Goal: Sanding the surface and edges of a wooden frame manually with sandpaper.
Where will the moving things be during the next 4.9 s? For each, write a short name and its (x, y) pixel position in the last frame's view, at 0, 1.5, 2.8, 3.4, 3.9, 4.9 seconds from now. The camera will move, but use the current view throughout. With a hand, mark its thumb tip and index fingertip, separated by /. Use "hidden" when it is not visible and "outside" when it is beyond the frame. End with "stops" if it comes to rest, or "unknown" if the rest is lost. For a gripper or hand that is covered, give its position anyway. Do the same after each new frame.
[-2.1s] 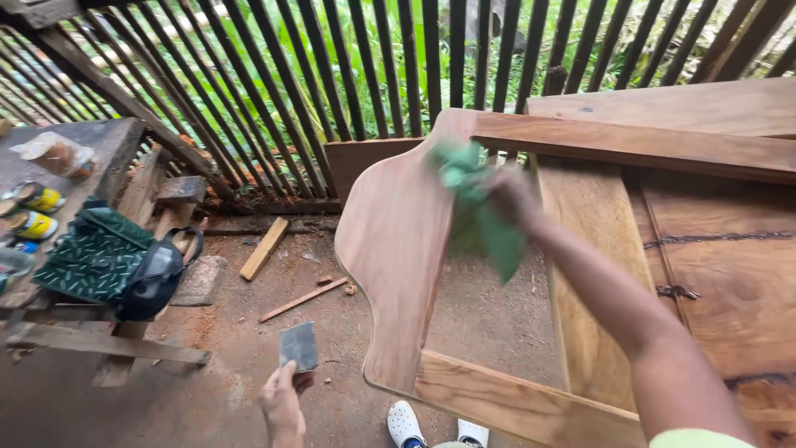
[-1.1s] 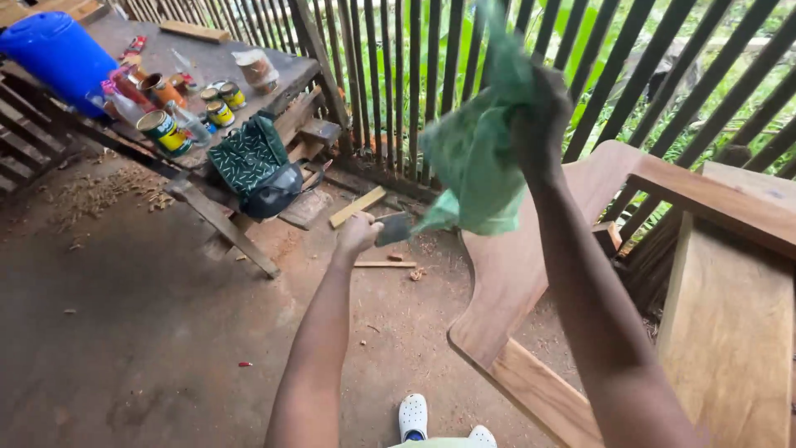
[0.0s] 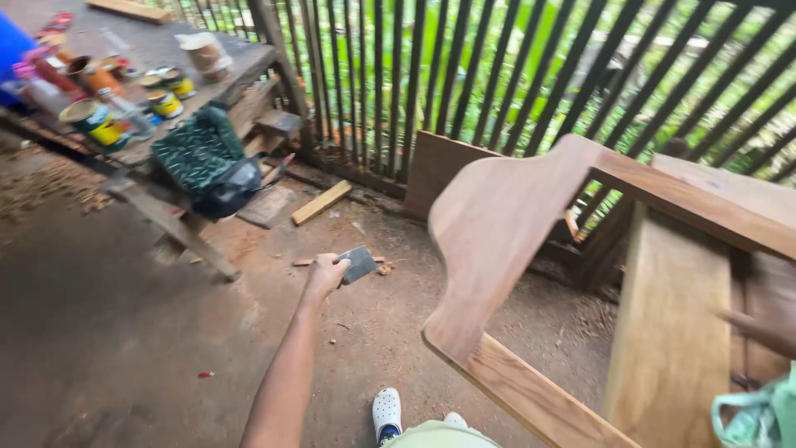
dark gray sandpaper piece: (356, 264) (442, 235) hidden hidden (556, 226) hidden
left hand: (346, 263)/(346, 271) (425, 237)/(430, 240) (497, 188)/(466, 167) (491, 192)/(461, 173) stops
right hand: (718, 309)/(739, 263) (536, 236)/(551, 217) (589, 165)/(601, 173) (572, 185)/(586, 191) (554, 218)/(547, 227) (579, 175)/(565, 189)

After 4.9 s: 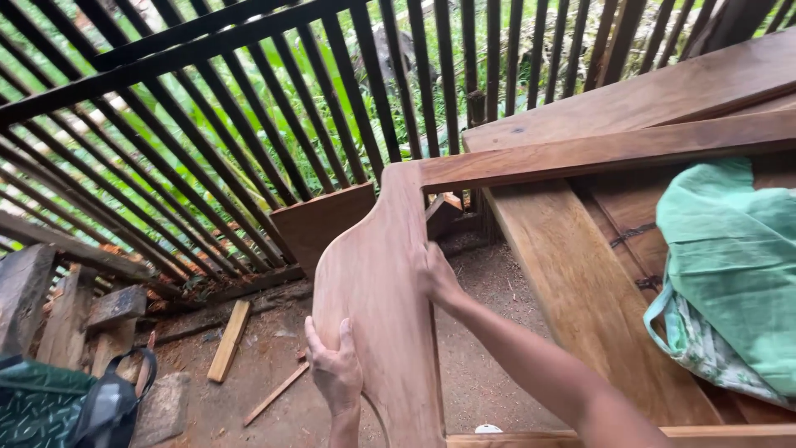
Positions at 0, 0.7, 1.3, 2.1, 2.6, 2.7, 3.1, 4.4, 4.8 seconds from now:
dark gray sandpaper piece: hidden hidden hidden hidden hidden hidden hidden (433, 242) (424, 210)
right hand: (417, 244)/(416, 255) (418, 210)/(419, 225) (418, 217)/(421, 227) (416, 200)/(417, 216) (421, 219)/(420, 234) (420, 225)/(420, 231) (422, 241)/(419, 235) (423, 230)/(429, 223) (412, 197)/(423, 198)

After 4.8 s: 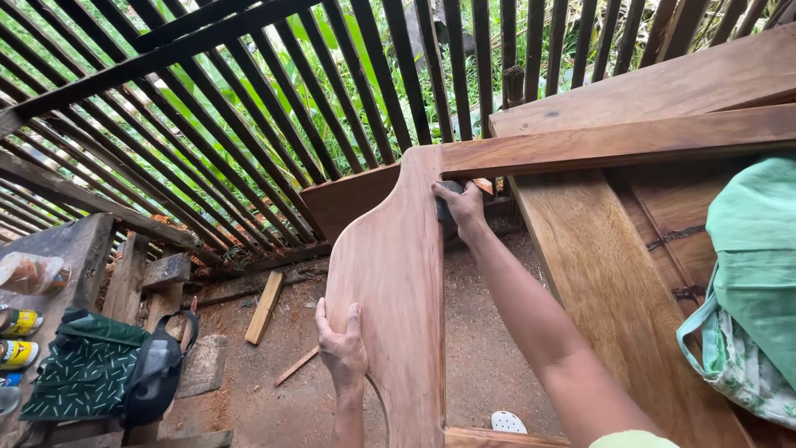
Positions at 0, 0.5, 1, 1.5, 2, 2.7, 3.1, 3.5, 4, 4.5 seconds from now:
right hand: (434, 187)/(447, 188) (435, 192)/(444, 200) (439, 195)/(432, 220) (436, 195)/(440, 216) (436, 194)/(433, 228) (439, 202)/(435, 236) (439, 185)/(443, 212) (440, 210)/(437, 237) (432, 225)/(441, 250) (434, 259)/(445, 280)

